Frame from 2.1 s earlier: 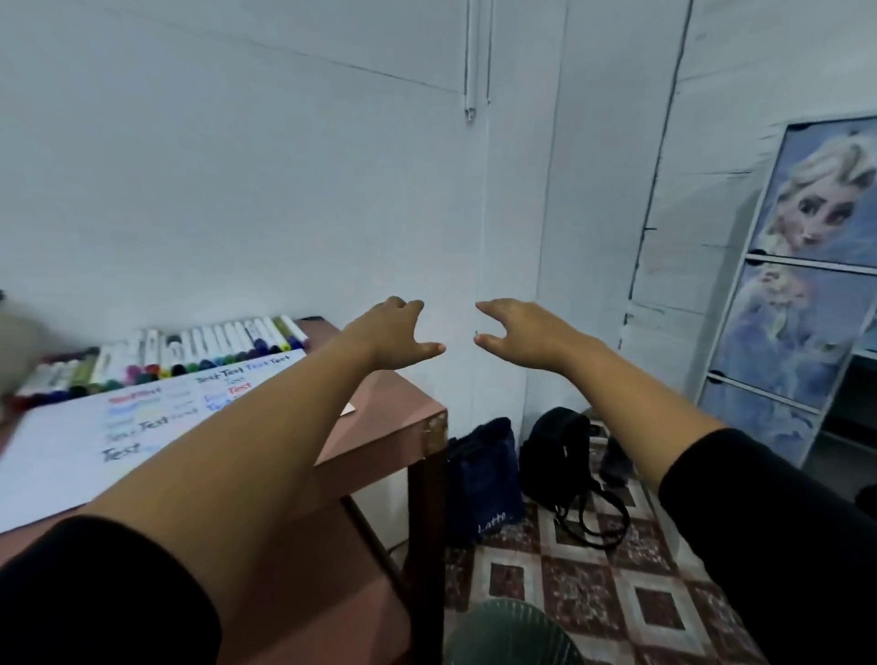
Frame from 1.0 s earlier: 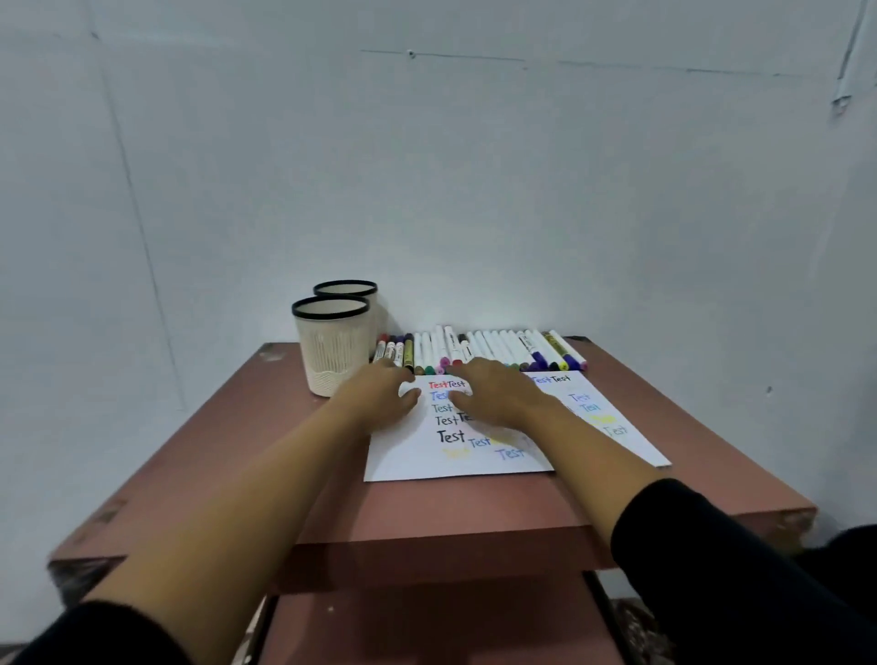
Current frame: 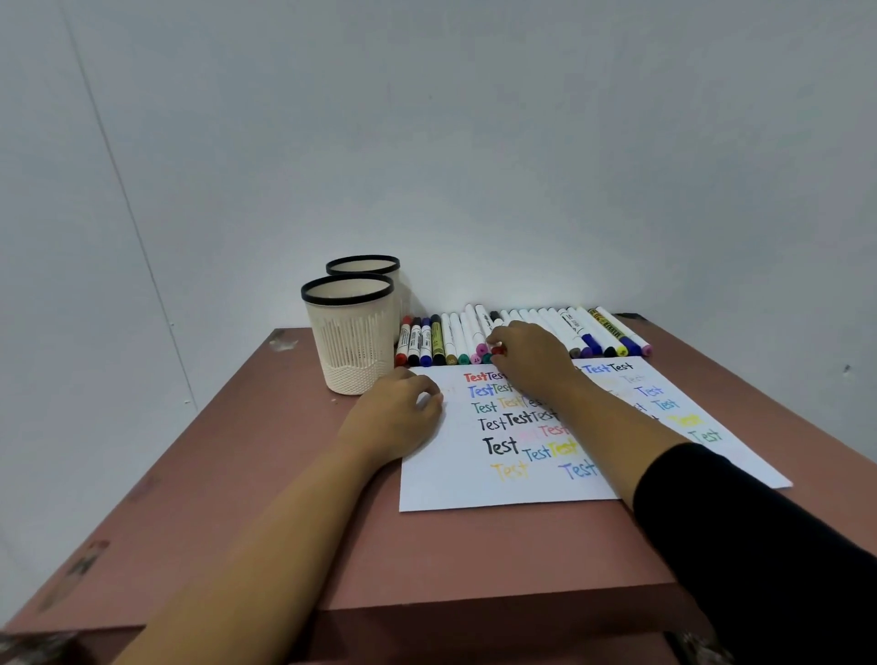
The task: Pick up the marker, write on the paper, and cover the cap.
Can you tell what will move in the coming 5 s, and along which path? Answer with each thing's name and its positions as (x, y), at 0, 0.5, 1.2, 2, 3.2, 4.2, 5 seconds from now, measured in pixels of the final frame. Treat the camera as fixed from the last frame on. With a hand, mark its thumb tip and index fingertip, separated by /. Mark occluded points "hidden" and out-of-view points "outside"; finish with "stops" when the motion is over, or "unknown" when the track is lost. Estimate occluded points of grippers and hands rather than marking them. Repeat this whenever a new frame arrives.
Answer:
white marker with red end: (489, 328) (511, 296) (488, 351) (489, 346) (502, 322) (490, 345) (496, 341)
white cap of red marker: hidden (474, 305) (444, 385) (442, 382) (385, 384) stops
left hand: (439, 389)/(440, 383) (441, 381)/(443, 363) (463, 379)/(452, 384) (466, 372)/(470, 371) (394, 387)/(411, 383) stops
right hand: (498, 342)/(491, 337) (549, 278)/(538, 285) (545, 299)/(518, 334) (475, 342)/(472, 356) (453, 348)/(454, 346) (447, 362)/(456, 370) (456, 362)/(459, 370)

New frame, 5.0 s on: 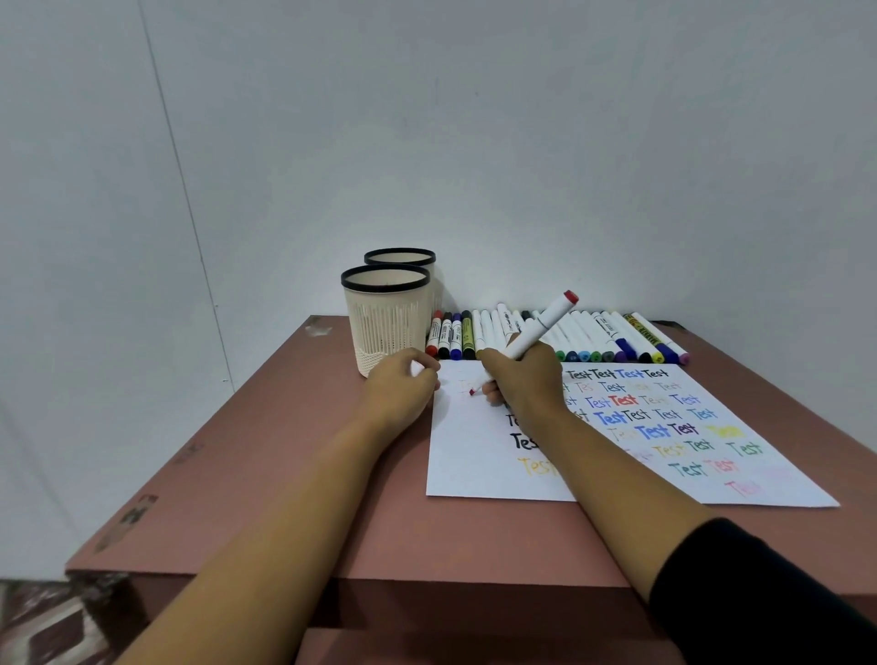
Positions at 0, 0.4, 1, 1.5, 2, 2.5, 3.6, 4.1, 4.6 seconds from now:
white marker with red end: (528, 339) (536, 335) (537, 337) (533, 335) (564, 329) (541, 326) (527, 333) (515, 329) (525, 334)
white cap of red marker: (417, 367) (417, 368) (418, 368) (419, 369) (440, 374) (452, 375) (476, 370) (461, 365) (460, 366)
left hand: (425, 372)/(442, 370) (428, 372)/(444, 370) (431, 372)/(444, 370) (429, 371)/(443, 370) (456, 361)/(449, 351) (467, 373)/(460, 329) (485, 371)/(470, 392) (478, 360)/(482, 339) (479, 361)/(476, 338)
right hand: (487, 356)/(490, 364) (496, 351)/(495, 363) (498, 351)/(499, 361) (498, 350)/(498, 358) (518, 307)/(504, 334) (495, 322)/(499, 342) (479, 352)/(500, 356) (498, 295)/(493, 347) (504, 314)/(500, 342)

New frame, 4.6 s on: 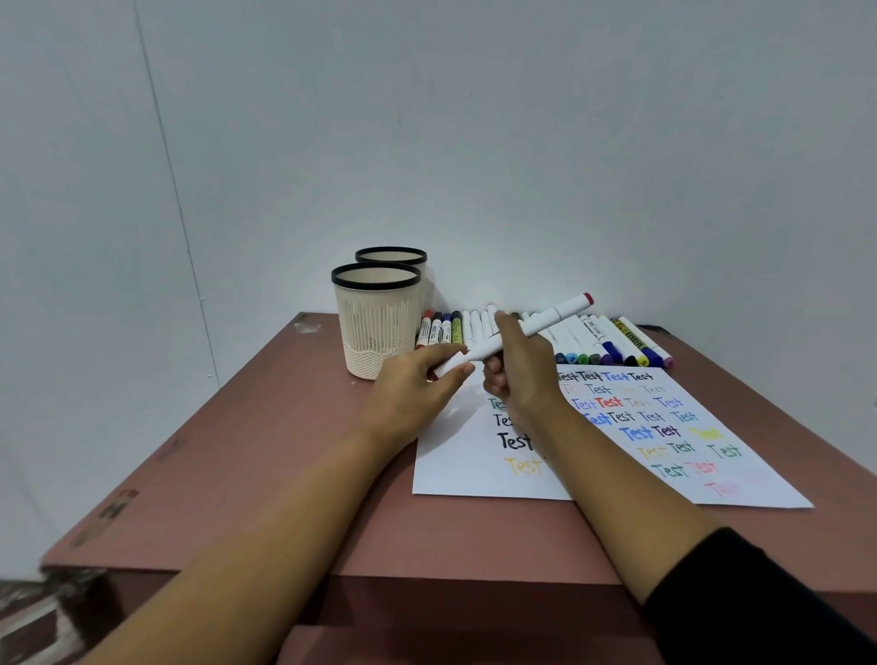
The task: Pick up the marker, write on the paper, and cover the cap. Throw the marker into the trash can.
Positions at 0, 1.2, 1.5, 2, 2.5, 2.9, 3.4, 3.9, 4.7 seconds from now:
white marker with red end: (514, 335) (488, 320) (477, 338) (510, 368) (646, 390) outside outside outside outside
white cap of red marker: (449, 365) (450, 344) (446, 347) hidden hidden hidden hidden hidden hidden
left hand: (468, 360)/(466, 338) (447, 341)/(450, 336) (442, 348)/(441, 334) (495, 369)/(489, 356) (614, 405)/(588, 338) (831, 457)/(789, 381) outside outside outside
right hand: (494, 315)/(490, 342) (498, 291)/(476, 332) (495, 320)/(490, 311) (522, 386)/(516, 370) (668, 380)/(645, 361) outside/(875, 421) outside outside outside

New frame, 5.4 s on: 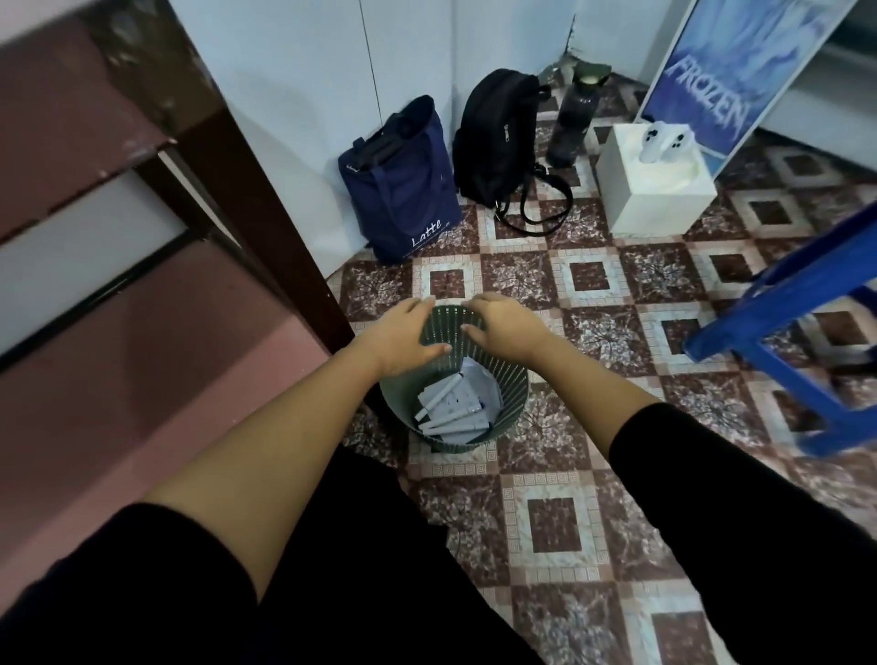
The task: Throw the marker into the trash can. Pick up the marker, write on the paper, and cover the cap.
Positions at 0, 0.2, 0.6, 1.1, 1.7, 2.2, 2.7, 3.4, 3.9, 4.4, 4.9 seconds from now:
left hand: (452, 343)/(432, 289) (456, 317)/(431, 255) (460, 194)/(428, 112) outside outside outside outside outside outside outside outside
right hand: (461, 326)/(463, 302) (463, 297)/(466, 257) (484, 156)/(487, 104) outside outside outside outside outside unknown

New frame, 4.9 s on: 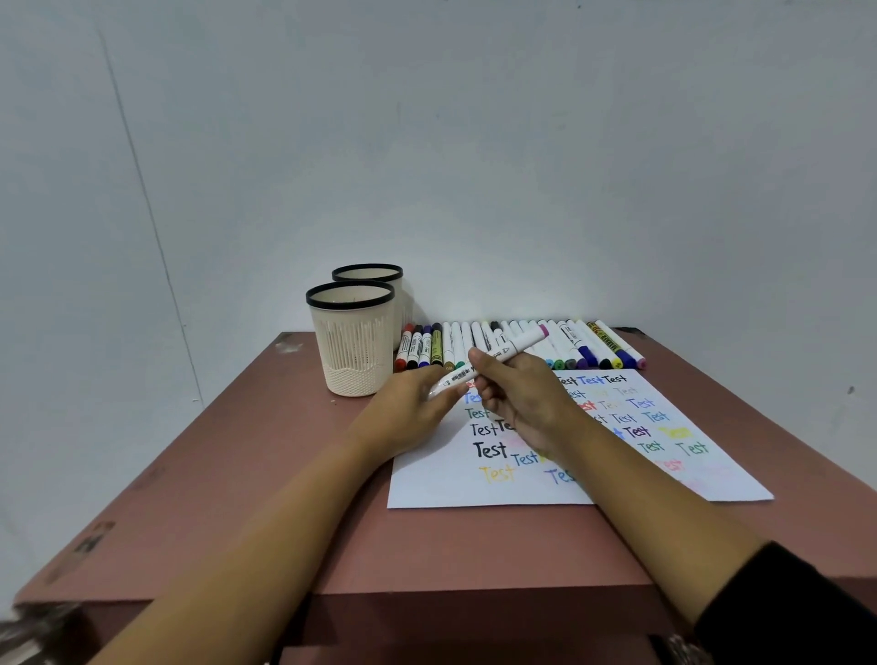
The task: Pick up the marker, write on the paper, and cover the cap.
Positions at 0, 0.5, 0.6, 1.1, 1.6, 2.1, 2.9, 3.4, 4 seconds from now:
white marker with pink end: (489, 361) (488, 350) (506, 340) (523, 332) (491, 363) (490, 361) (494, 360) (500, 356) (504, 354)
white cap of pink marker: (443, 387) (433, 381) (419, 382) (397, 372) (378, 379) stops
left hand: (464, 382)/(448, 401) (466, 380)/(462, 368) (456, 380)/(445, 356) (408, 363)/(415, 368) (392, 368)/(403, 374) stops
right hand: (467, 352)/(470, 371) (473, 339)/(474, 359) (493, 327)/(490, 344) (480, 353)/(482, 349) (446, 391)/(449, 387) (446, 389)/(452, 390) (451, 386)/(459, 389) (458, 383)/(467, 386) (460, 375)/(469, 383)

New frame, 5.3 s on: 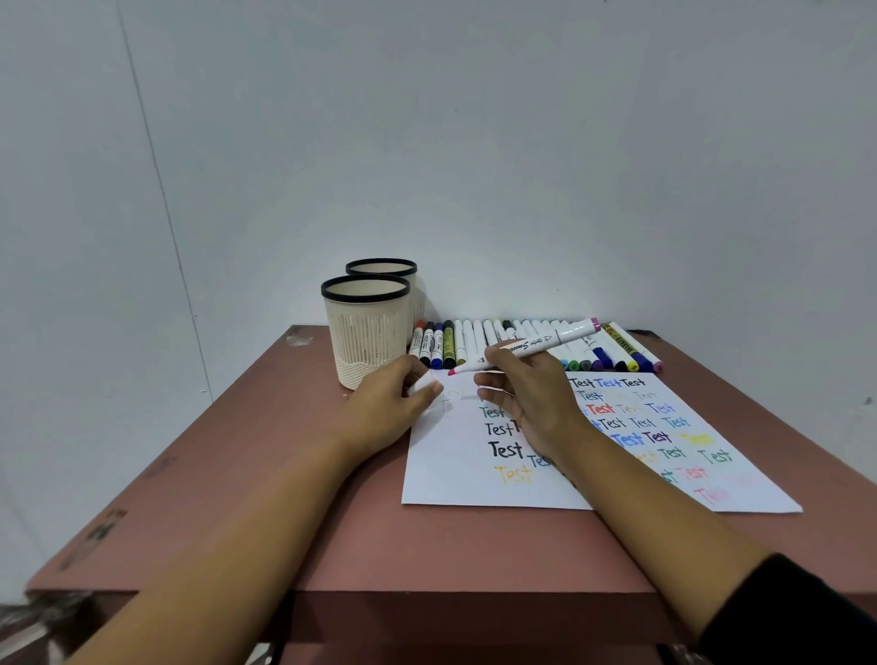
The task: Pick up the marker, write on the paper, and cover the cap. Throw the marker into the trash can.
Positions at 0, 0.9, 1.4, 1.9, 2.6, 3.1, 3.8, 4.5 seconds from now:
white marker with pink end: (526, 347) (499, 348) (506, 347) (491, 342) (471, 380) (542, 379) outside outside
white cap of pink marker: (422, 383) (438, 376) (453, 376) (437, 367) (437, 381) hidden hidden hidden
left hand: (437, 375)/(430, 371) (451, 369)/(449, 369) (463, 374)/(454, 383) (448, 361)/(446, 359) (440, 374)/(439, 367) (530, 391)/(522, 344) outside outside
right hand: (484, 348)/(486, 352) (460, 355)/(457, 363) (464, 356)/(460, 370) (468, 341)/(462, 371) (473, 374)/(466, 357) (572, 377)/(559, 363) outside outside

